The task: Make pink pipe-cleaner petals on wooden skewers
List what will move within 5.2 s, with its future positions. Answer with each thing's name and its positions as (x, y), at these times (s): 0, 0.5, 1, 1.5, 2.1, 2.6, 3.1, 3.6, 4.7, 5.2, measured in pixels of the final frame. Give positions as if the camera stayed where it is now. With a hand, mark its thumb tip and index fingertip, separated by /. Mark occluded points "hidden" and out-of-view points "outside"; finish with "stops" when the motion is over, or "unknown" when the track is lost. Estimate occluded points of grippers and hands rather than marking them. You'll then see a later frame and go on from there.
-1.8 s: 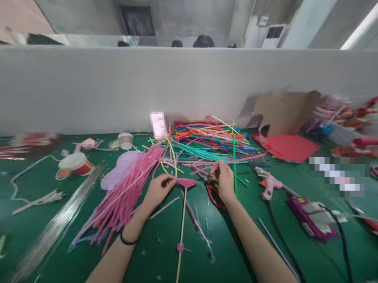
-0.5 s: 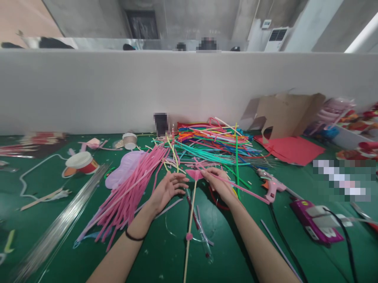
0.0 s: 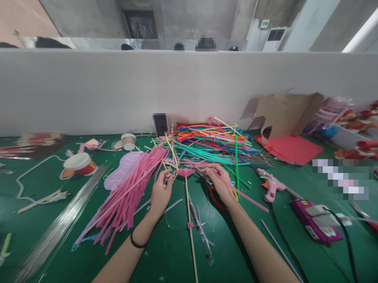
wooden skewer with pink petal and wire frame: (190, 220) (188, 223) (182, 216) (183, 217) (197, 213) (194, 211) (188, 215) (197, 214) (178, 220) (182, 208)
pink pipe cleaner: (235, 189) (237, 163) (210, 172) (196, 174) (186, 179) (181, 186) (174, 189) (175, 186) (181, 194) (185, 189)
left hand: (174, 177)/(173, 172) (173, 175)/(174, 172) (163, 176)/(166, 165) (175, 184)/(163, 164) (174, 184)/(161, 165) (173, 182)/(153, 163) (170, 178)/(159, 161) (174, 179)/(153, 159) (173, 177)/(175, 174) (180, 182)/(181, 181)
right hand: (207, 167)/(205, 167) (222, 164)/(212, 173) (198, 173)/(195, 176) (197, 183)/(194, 170) (203, 186)/(196, 180) (193, 189)/(185, 181) (181, 191)/(179, 184) (182, 196)/(179, 186) (191, 180)/(189, 179) (195, 178)/(196, 169)

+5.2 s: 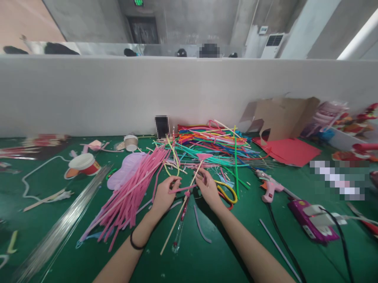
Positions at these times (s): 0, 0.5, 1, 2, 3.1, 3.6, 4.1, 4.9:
wooden skewer with pink petal and wire frame: (182, 207) (188, 216) (167, 205) (166, 220) (173, 218) (177, 217) (177, 217) (174, 218)
pink pipe cleaner: (185, 189) (201, 194) (188, 188) (187, 184) (184, 190) (183, 181) (183, 178) (185, 181)
left hand: (181, 182)/(182, 181) (184, 183)/(186, 180) (179, 178)/(177, 174) (182, 179)/(184, 176) (181, 178)/(184, 184) (181, 181)/(181, 184) (177, 178)/(179, 181) (168, 175)/(173, 180)
right hand: (196, 178)/(197, 169) (196, 179)/(201, 163) (197, 179)/(193, 169) (190, 182)/(183, 181) (197, 178)/(192, 172) (206, 173)/(201, 169) (200, 174)/(202, 166) (201, 173)/(199, 178)

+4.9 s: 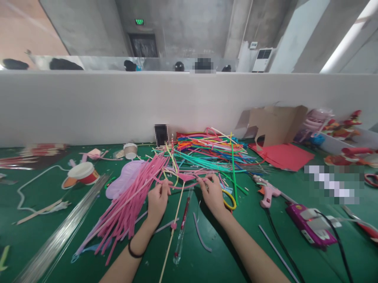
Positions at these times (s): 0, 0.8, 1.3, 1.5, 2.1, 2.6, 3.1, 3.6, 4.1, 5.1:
wooden skewer with pink petal and wire frame: (174, 226) (175, 231) (175, 230) (174, 230) (166, 230) (164, 232) (162, 231) (179, 229) (198, 230) (195, 233)
pink pipe cleaner: (184, 188) (195, 216) (188, 208) (184, 209) (177, 219) (182, 224) (173, 194) (180, 188) (186, 193) (184, 192)
left hand: (167, 182)/(172, 187) (169, 182)/(170, 183) (163, 179)/(165, 181) (161, 179)/(162, 181) (161, 179)/(163, 181) (163, 180)/(163, 182) (162, 179)/(163, 183) (172, 184)/(171, 189) (181, 191)/(179, 198) (181, 191)/(181, 190)
right hand: (200, 179)/(198, 184) (195, 182)/(193, 189) (191, 202)/(183, 202) (186, 209)/(180, 207) (180, 219)/(176, 216) (181, 225)/(170, 227) (185, 196)/(182, 198) (198, 184)/(191, 181) (199, 183)/(197, 180) (196, 189)/(192, 188)

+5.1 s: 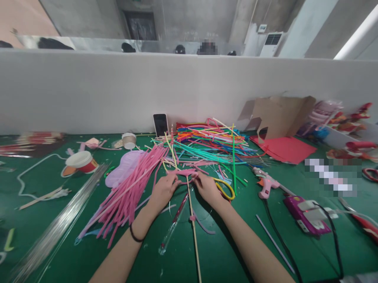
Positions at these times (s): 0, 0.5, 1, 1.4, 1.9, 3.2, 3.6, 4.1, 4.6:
wooden skewer with pink petal and wire frame: (193, 221) (194, 228) (194, 229) (194, 229) (195, 229) (193, 232) (193, 231) (193, 233) (198, 235)
pink pipe cleaner: (183, 182) (179, 185) (165, 181) (171, 169) (161, 173) (170, 183) (174, 195) (181, 198) (163, 174)
left hand: (180, 182)/(180, 180) (179, 180)/(176, 181) (182, 182)/(182, 180) (176, 177)/(176, 177) (172, 180)/(173, 176) unknown
right hand: (196, 179)/(191, 179) (190, 184)/(185, 180) (189, 180)/(185, 180) stops

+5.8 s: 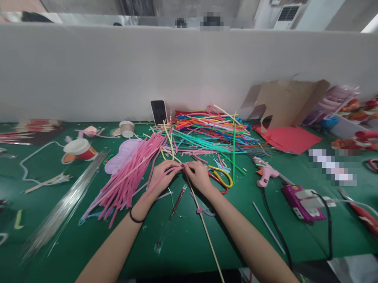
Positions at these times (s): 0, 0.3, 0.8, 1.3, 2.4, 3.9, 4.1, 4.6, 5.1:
wooden skewer with pink petal and wire frame: (202, 219) (200, 217) (197, 216) (200, 216) (194, 215) (207, 183) (209, 183) (210, 182) (186, 207)
pink pipe cleaner: (159, 180) (158, 186) (154, 182) (150, 177) (156, 180) (149, 169) (162, 174) (161, 172) (160, 176)
left hand: (180, 169)/(181, 168) (177, 169)/(177, 169) (172, 166)/(172, 168) (171, 167)/(170, 169) (162, 157)/(160, 150) (189, 144)/(184, 146) (189, 143)/(184, 145) (188, 135)/(188, 141) (173, 170)/(179, 165)
right hand: (184, 166)/(182, 171) (190, 162)/(189, 163) (193, 161)/(193, 162) (193, 162)/(193, 161) (194, 163)/(195, 164) (191, 144)/(192, 131) (192, 137)/(193, 141) (198, 128)/(195, 135) (196, 167)/(192, 159)

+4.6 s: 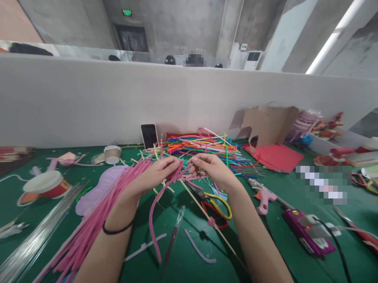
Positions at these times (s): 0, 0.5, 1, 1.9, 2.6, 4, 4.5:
wooden skewer with pink petal and wire frame: (211, 222) (183, 255) (184, 263) (194, 264) (190, 265) (193, 267) (195, 263)
pink pipe cleaner: (151, 214) (150, 213) (125, 231) (126, 235) (129, 236) (126, 244) (121, 248)
left hand: (182, 165)/(182, 170) (166, 203)/(173, 196) (167, 210)/(171, 209) (172, 213)/(176, 211) (175, 215)/(180, 210) (173, 211)/(178, 208) (169, 212)/(174, 209)
right hand: (193, 157)/(189, 163) (191, 197)/(187, 187) (175, 215)/(173, 215) (177, 208)/(174, 210) (178, 206)/(177, 210) (184, 203)/(185, 205) (183, 202)/(186, 203)

